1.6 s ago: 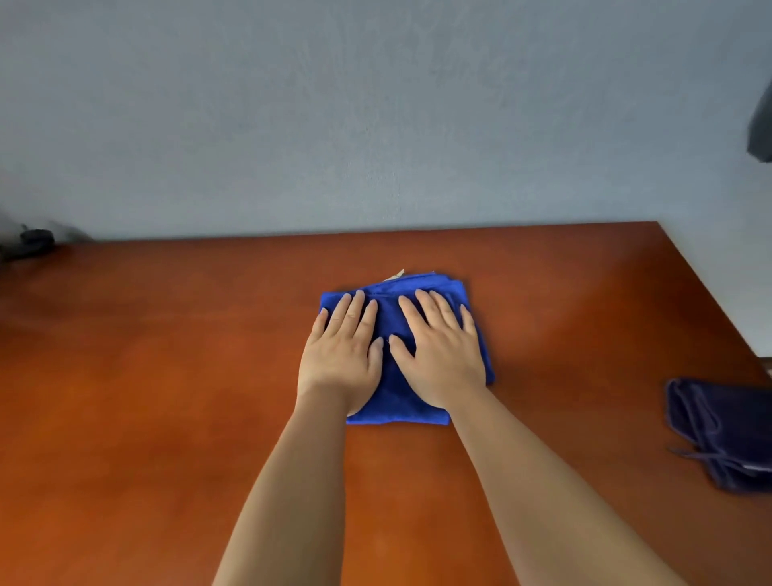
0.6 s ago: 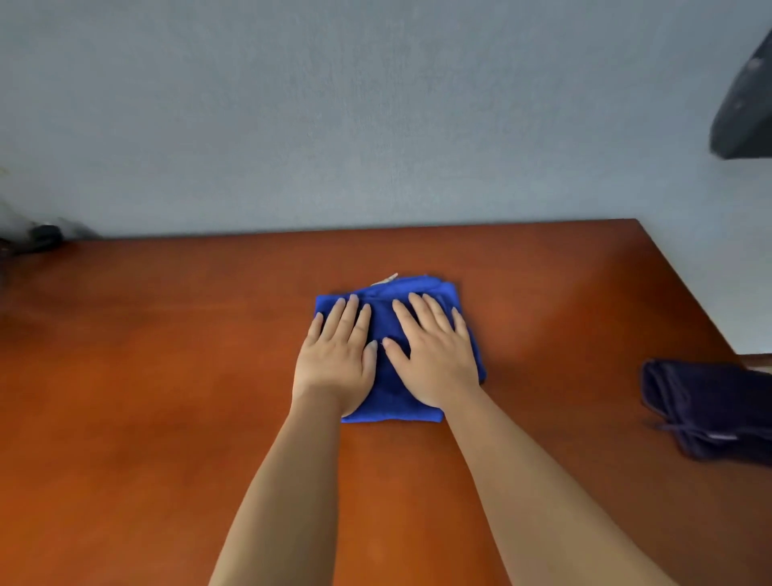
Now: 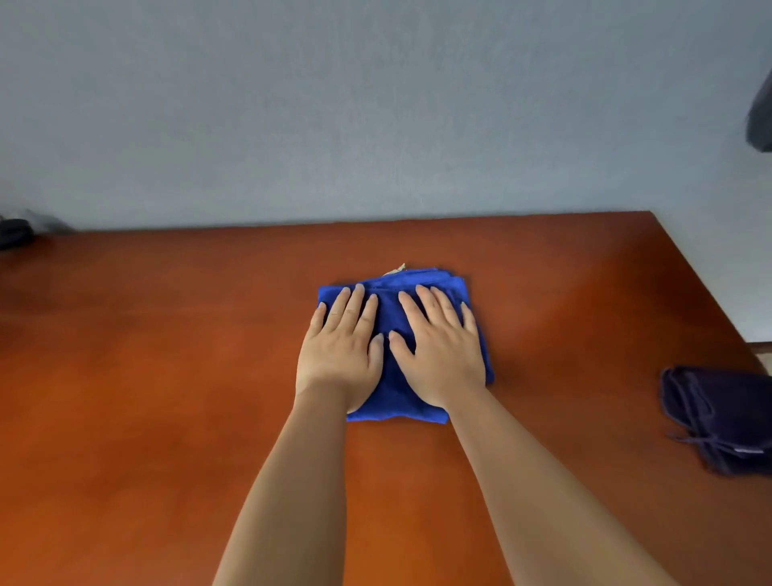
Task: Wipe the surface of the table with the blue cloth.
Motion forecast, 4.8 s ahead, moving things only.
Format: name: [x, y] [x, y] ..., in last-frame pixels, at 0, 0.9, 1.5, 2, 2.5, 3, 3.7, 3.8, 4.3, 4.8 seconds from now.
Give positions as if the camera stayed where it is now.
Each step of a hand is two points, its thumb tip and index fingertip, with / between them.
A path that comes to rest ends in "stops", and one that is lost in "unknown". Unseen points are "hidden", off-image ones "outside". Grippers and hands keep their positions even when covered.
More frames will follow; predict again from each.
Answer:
bright blue folded cloth: [399, 346] [397, 292] [399, 324] [397, 259] [395, 369] [390, 306] [390, 334] [392, 371] [396, 426] [388, 304]
left hand: [377, 324]/[370, 283] [376, 277]/[369, 244] [377, 306]/[370, 268] [377, 238]/[373, 210] [370, 350]/[363, 306] [367, 287]/[363, 252] [366, 317]/[361, 278] [366, 354]/[359, 310] [368, 404]/[360, 352] [365, 284]/[360, 249]
right hand: [397, 331]/[403, 289] [393, 279]/[404, 245] [394, 309]/[405, 271] [394, 239]/[405, 211] [389, 354]/[402, 311] [386, 291]/[396, 257] [386, 321]/[397, 284] [386, 360]/[398, 318] [393, 415]/[400, 365] [387, 288]/[394, 255]

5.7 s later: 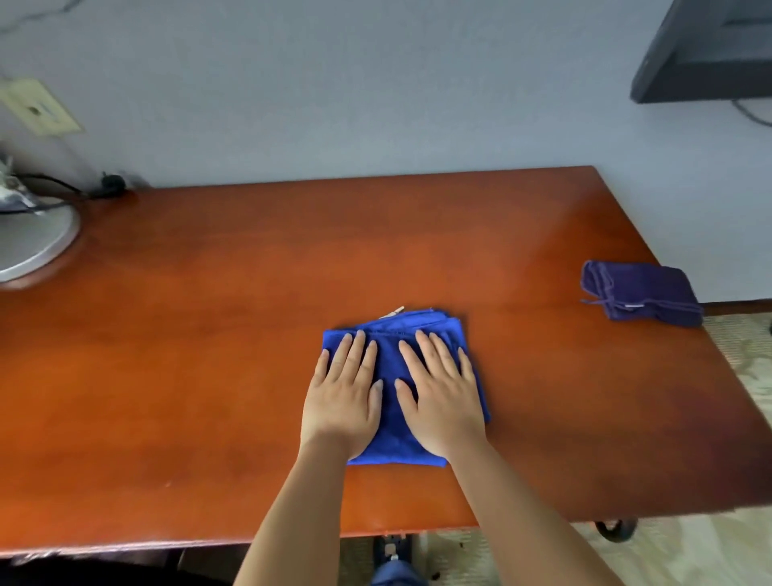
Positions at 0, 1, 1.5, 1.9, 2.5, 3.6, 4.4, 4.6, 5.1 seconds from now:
bright blue folded cloth: [401, 389] [389, 290] [384, 433] [368, 393] [356, 340] [271, 395] [320, 448] [346, 476] [254, 471]
left hand: [378, 378]/[369, 334] [372, 277]/[367, 248] [353, 415]/[339, 400] [346, 384]/[335, 345] [332, 330]/[330, 294] [241, 400]/[219, 362] [298, 462]/[253, 439] [328, 503]/[266, 485] [229, 501]/[173, 498]
right hand: [400, 382]/[407, 356] [390, 278]/[397, 257] [382, 428]/[389, 392] [367, 387]/[373, 354] [355, 332]/[363, 305] [264, 391]/[254, 349] [315, 448]/[282, 407] [343, 477]/[295, 441] [244, 472]/[196, 446]

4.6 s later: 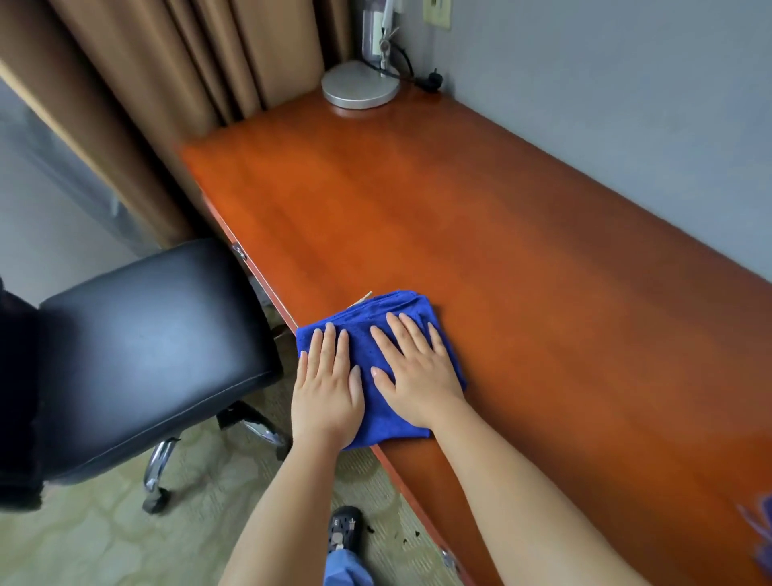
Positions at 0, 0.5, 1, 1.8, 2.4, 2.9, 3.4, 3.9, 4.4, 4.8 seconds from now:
bright blue folded cloth: [378, 371] [341, 312] [300, 258] [312, 281] [265, 222] [255, 207] [268, 230] [242, 192] [216, 160] [214, 156]
left hand: [354, 367]/[338, 325] [316, 310]/[299, 283] [281, 251]/[269, 233] [281, 274]/[270, 256] [245, 212]/[233, 206] [236, 200]/[222, 188] [244, 224]/[227, 207] [220, 184]/[203, 171] [195, 146]/[188, 146] [190, 140]/[186, 142]
right hand: [375, 366]/[374, 322] [336, 304]/[330, 270] [296, 247]/[296, 224] [308, 263]/[301, 243] [260, 205]/[261, 191] [247, 192]/[252, 175] [257, 211]/[264, 192] [236, 178]/[233, 156] [208, 143]/[215, 135] [210, 139]/[209, 124]

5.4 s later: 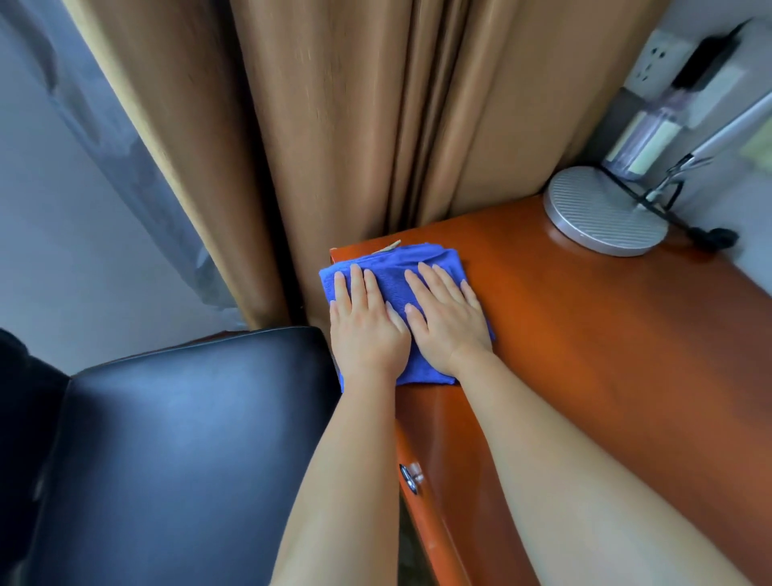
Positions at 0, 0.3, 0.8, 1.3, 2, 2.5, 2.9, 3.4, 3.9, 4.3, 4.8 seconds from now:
bright blue folded cloth: [405, 317] [439, 388] [423, 338] [391, 276] [387, 263] [424, 337] [440, 337] [460, 266] [467, 247] [481, 299] [495, 270]
left hand: [382, 303]/[361, 270] [421, 378]/[385, 329] [406, 320]/[374, 289] [380, 260]/[359, 236] [372, 235]/[360, 236] [415, 324]/[402, 302] [438, 316]/[430, 277] [454, 244]/[450, 217] [464, 224]/[449, 205] [483, 282]/[468, 253] [499, 249]/[488, 224]
right hand: [410, 300]/[411, 265] [439, 370]/[441, 323] [431, 320]/[419, 280] [404, 256]/[397, 229] [396, 236]/[391, 211] [445, 337]/[444, 322] [457, 317]/[479, 284] [479, 248]/[493, 221] [483, 227]/[492, 203] [501, 284]/[512, 255] [511, 256]/[525, 229]

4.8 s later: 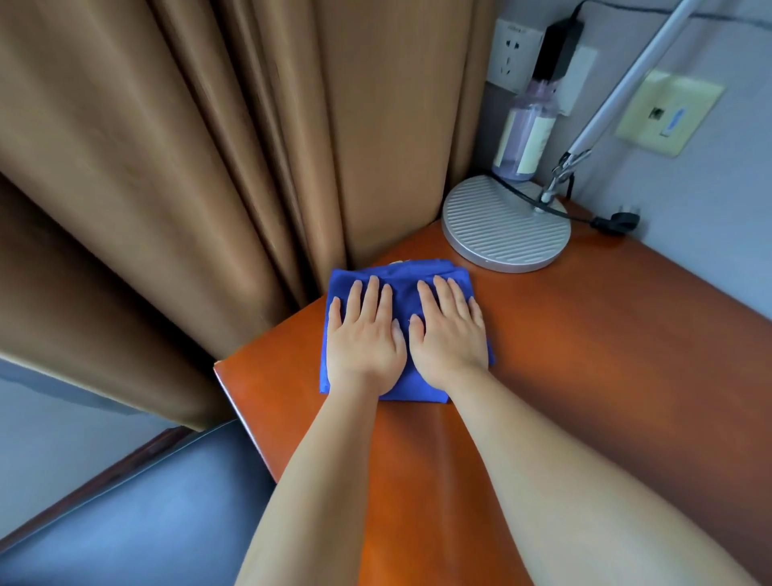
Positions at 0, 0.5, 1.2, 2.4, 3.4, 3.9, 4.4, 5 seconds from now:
bright blue folded cloth: [404, 331] [399, 277] [412, 329] [436, 358] [475, 377] [474, 325] [487, 455] [481, 373]
left hand: [396, 316]/[385, 279] [388, 260]/[377, 233] [407, 313]/[396, 279] [432, 347]/[421, 307] [473, 369]/[462, 322] [470, 312]/[462, 276] [481, 452]/[467, 409] [472, 363]/[466, 322]
right hand: [417, 311]/[426, 273] [407, 253]/[411, 223] [426, 310]/[440, 274] [450, 343]/[462, 302] [490, 363]/[497, 322] [487, 308]/[498, 273] [508, 450]/[511, 389] [498, 355]/[506, 310]

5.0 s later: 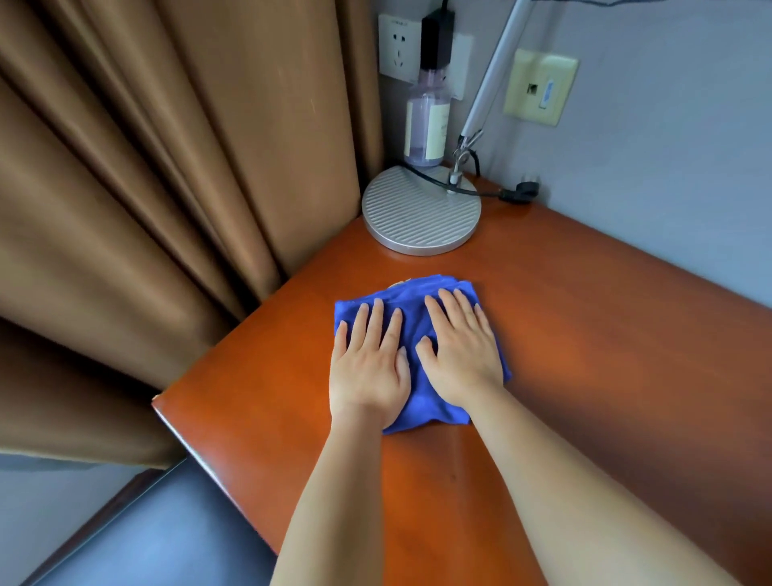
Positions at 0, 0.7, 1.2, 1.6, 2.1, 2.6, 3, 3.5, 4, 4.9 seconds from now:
bright blue folded cloth: [415, 354] [424, 359] [479, 503] [493, 427] [487, 302] [505, 375] [541, 475] [548, 361] [546, 262] [570, 423]
left hand: [401, 347]/[395, 309] [407, 347]/[401, 309] [455, 510]/[445, 466] [477, 414]/[472, 367] [476, 288]/[475, 255] [494, 361]/[483, 321] [535, 472]/[526, 403] [537, 341]/[536, 303] [538, 246]/[537, 218] [557, 405]/[553, 356]
right hand: [426, 335]/[431, 291] [434, 341]/[438, 301] [498, 503]/[502, 459] [506, 414]/[512, 371] [496, 285]/[507, 251] [516, 359]/[524, 318] [557, 469]/[562, 430] [569, 349]/[571, 311] [559, 247]/[569, 218] [592, 414]/[587, 372]

